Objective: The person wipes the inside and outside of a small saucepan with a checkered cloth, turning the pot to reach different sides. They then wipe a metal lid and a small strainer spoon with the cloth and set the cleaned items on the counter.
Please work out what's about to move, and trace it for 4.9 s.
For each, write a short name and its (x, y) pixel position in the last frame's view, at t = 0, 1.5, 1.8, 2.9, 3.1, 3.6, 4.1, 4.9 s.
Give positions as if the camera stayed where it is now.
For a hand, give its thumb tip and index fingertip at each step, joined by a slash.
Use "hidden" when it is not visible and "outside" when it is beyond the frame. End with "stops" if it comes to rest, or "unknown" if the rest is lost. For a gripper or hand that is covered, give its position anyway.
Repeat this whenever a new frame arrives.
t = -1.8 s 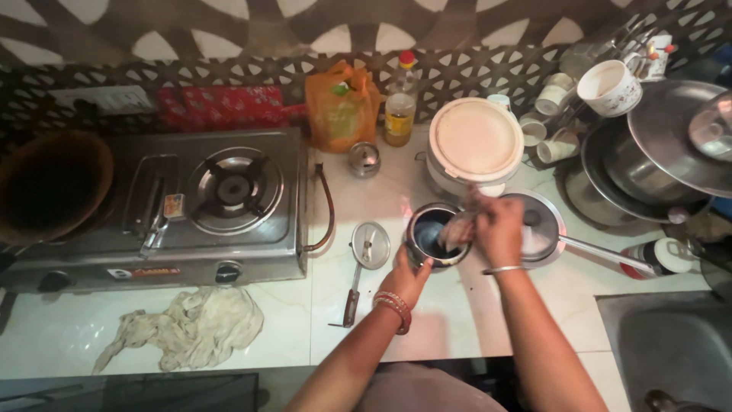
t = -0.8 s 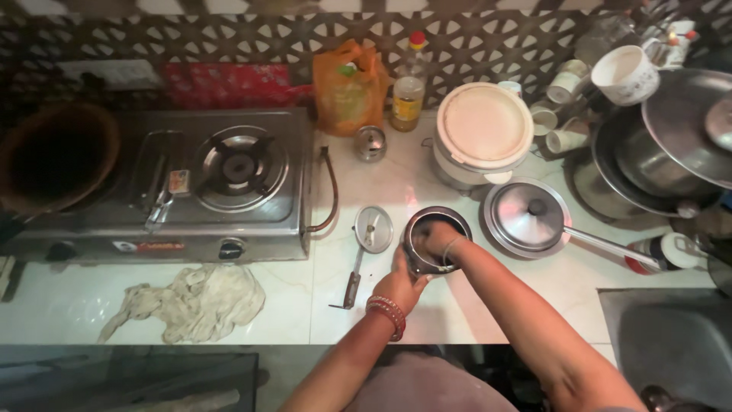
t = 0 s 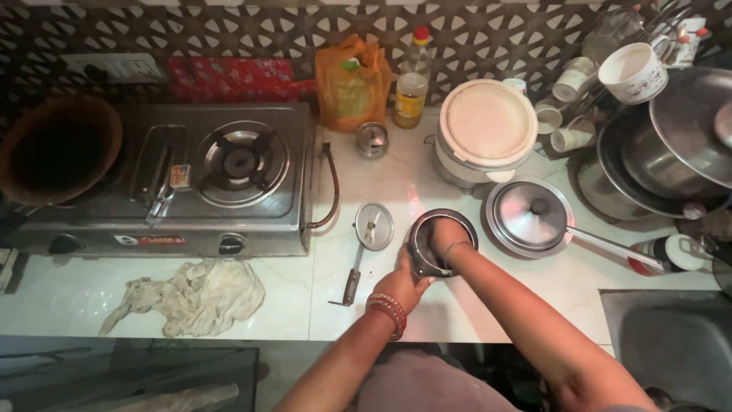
small dark saucepan: (441, 243) (437, 238) (436, 233) (450, 252) (448, 239) (499, 274) (476, 230) (467, 244)
red checkered cloth: hidden (472, 224) (423, 222) (459, 219) (466, 226) (467, 215) (483, 287) (489, 297)
left hand: (430, 280)/(398, 243) (406, 249)/(413, 278) (406, 250)/(411, 274) (419, 263)/(415, 287) (428, 259)/(421, 280) (430, 273)/(446, 273) (443, 279)/(417, 240) (428, 284)/(414, 249)
right hand: (433, 239)/(432, 234) (490, 219)/(490, 207) (427, 240)/(431, 212) (462, 210)/(458, 213) (467, 225)/(474, 200) (485, 228)/(456, 221) (498, 257)/(470, 243) (516, 254)/(496, 246)

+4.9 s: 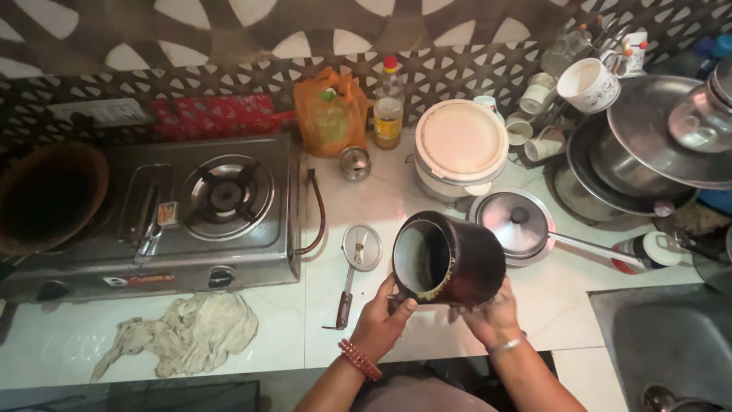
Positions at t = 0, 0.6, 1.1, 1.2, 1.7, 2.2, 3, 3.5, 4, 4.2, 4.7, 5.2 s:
small dark saucepan: (448, 259) (435, 277) (438, 260) (434, 260) (427, 262) (423, 261) (427, 268) (430, 257) (430, 266) (421, 263) (431, 261) (435, 265)
red checkered cloth: (471, 309) (492, 291) (404, 273) (400, 271) (409, 297) (430, 286) (444, 239) (397, 259) (383, 261) (427, 232) (421, 292) (447, 300)
left hand: (414, 301)/(398, 267) (413, 321)/(387, 275) (412, 311)/(396, 290) (409, 310)/(394, 286) (406, 312)/(384, 266) (402, 309)/(383, 263) (406, 311)/(385, 266) (406, 298)/(386, 265) (408, 298)/(393, 272) (404, 298)/(393, 279) (393, 290)/(432, 291) (415, 298)/(443, 302)
right hand: (493, 265)/(473, 259) (495, 258)/(474, 255) (409, 250)/(411, 258) (402, 255)/(403, 259) (402, 271)/(412, 278) (421, 281)/(434, 272) (444, 230)/(453, 237) (403, 268)/(412, 262) (393, 263)/(387, 241) (430, 224)/(437, 225) (411, 317)/(446, 282) (441, 309)/(440, 306)

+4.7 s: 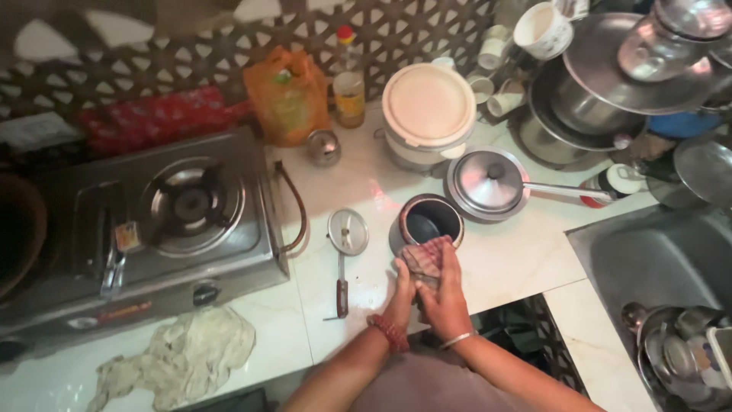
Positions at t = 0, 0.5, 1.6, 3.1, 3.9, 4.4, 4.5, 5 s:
red checkered cloth: (426, 257) (448, 261) (451, 285) (385, 200) (408, 208) hidden hidden hidden
left hand: (396, 261)/(432, 255) (421, 264)/(446, 264) (445, 270)/(440, 260) (425, 269)/(414, 281) (423, 270)/(406, 272) (424, 267)/(406, 266) stops
right hand: (419, 283)/(448, 244) (444, 271)/(441, 268) (453, 264)/(435, 267) (403, 209)/(408, 204) (417, 227)/(411, 214) (405, 221)/(408, 217) (401, 233)/(400, 222) (413, 248)/(415, 244)

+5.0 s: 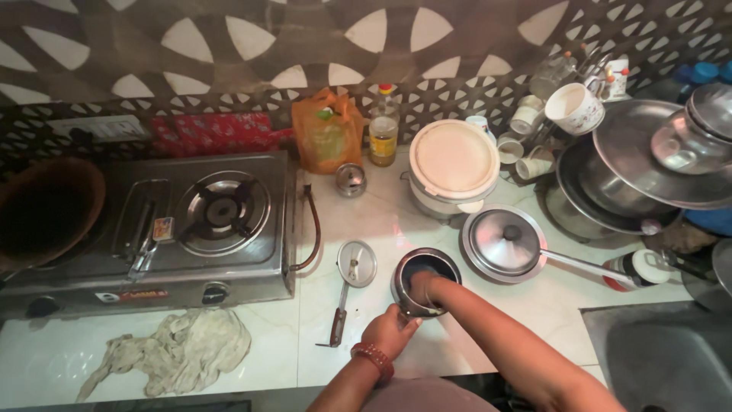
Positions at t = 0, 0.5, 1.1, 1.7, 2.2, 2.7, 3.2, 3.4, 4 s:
small dark saucepan: (426, 280) (430, 278) (426, 273) (423, 278) (415, 268) (467, 292) (446, 265) (470, 283) (459, 270)
red checkered cloth: hidden (430, 226) (460, 250) (448, 250) (478, 281) (509, 268) (482, 309) (420, 234) hidden
left hand: (420, 320)/(402, 314) (424, 317)/(406, 314) (418, 314)/(401, 309) (412, 316)/(396, 310) (410, 292)/(403, 307) (424, 321)/(416, 335) (414, 311)/(414, 314) (430, 324)/(430, 321) (436, 322)/(430, 309)
right hand: (414, 296)/(417, 292) (445, 246)/(439, 229) (472, 254)/(472, 248) (469, 273)/(466, 254) (485, 290)/(487, 275) (498, 249)/(469, 245) (497, 270)/(477, 264) (482, 265)/(457, 246) (482, 261)/(460, 262)

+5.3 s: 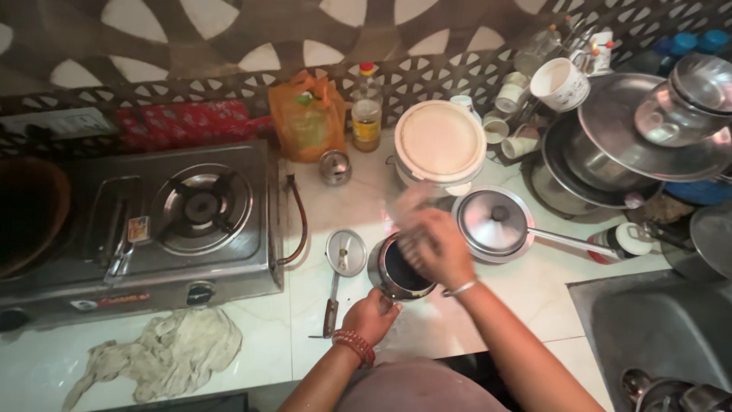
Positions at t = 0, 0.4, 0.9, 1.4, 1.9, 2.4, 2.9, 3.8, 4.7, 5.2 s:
small dark saucepan: (403, 267) (403, 262) (410, 266) (412, 266) (407, 262) (409, 262) (402, 256) (404, 259) (458, 259) (425, 235)
red checkered cloth: (414, 208) (433, 247) (412, 277) (414, 276) (413, 217) (445, 267) (417, 273) (421, 230) (456, 275) (479, 306)
left hand: (400, 305)/(383, 300) (396, 304)/(381, 299) (400, 306)/(386, 297) (400, 304)/(387, 294) (398, 299)/(385, 288) (396, 302)/(384, 290) (393, 298)/(381, 289) (393, 301)/(379, 295) (407, 285)/(413, 310) (414, 288)/(396, 287)
right hand: (423, 240)/(417, 220) (444, 235)/(438, 225) (403, 272)/(401, 268) (402, 261)/(401, 260) (422, 240)/(415, 228) (442, 240)/(446, 239) (438, 280)/(428, 266) (440, 249)/(432, 228) (463, 225)/(438, 210) (465, 287)/(449, 283)

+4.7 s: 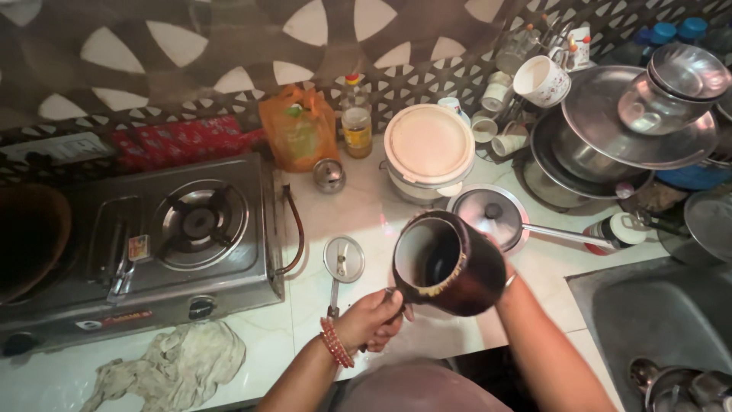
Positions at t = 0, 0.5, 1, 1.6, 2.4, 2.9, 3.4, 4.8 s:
small dark saucepan: (448, 263) (415, 240) (410, 254) (412, 273) (412, 251) (431, 247) (402, 235) (398, 230)
red checkered cloth: (450, 279) (474, 308) (389, 281) (404, 241) (451, 261) (422, 300) (491, 305) (411, 287)
left hand: (398, 291)/(406, 316) (407, 294)/(390, 293) (399, 315)/(382, 310) (404, 312)/(390, 302) (404, 299)/(397, 306) (392, 288)/(399, 308) (404, 273)/(396, 281) (362, 252)/(418, 265)
right hand: (450, 229)/(426, 215) (458, 290)/(443, 287) (404, 288)/(404, 276) (416, 240)/(407, 226) (456, 234)/(452, 222) (446, 253)/(423, 260) (507, 288)/(486, 285) (436, 319)/(419, 299)

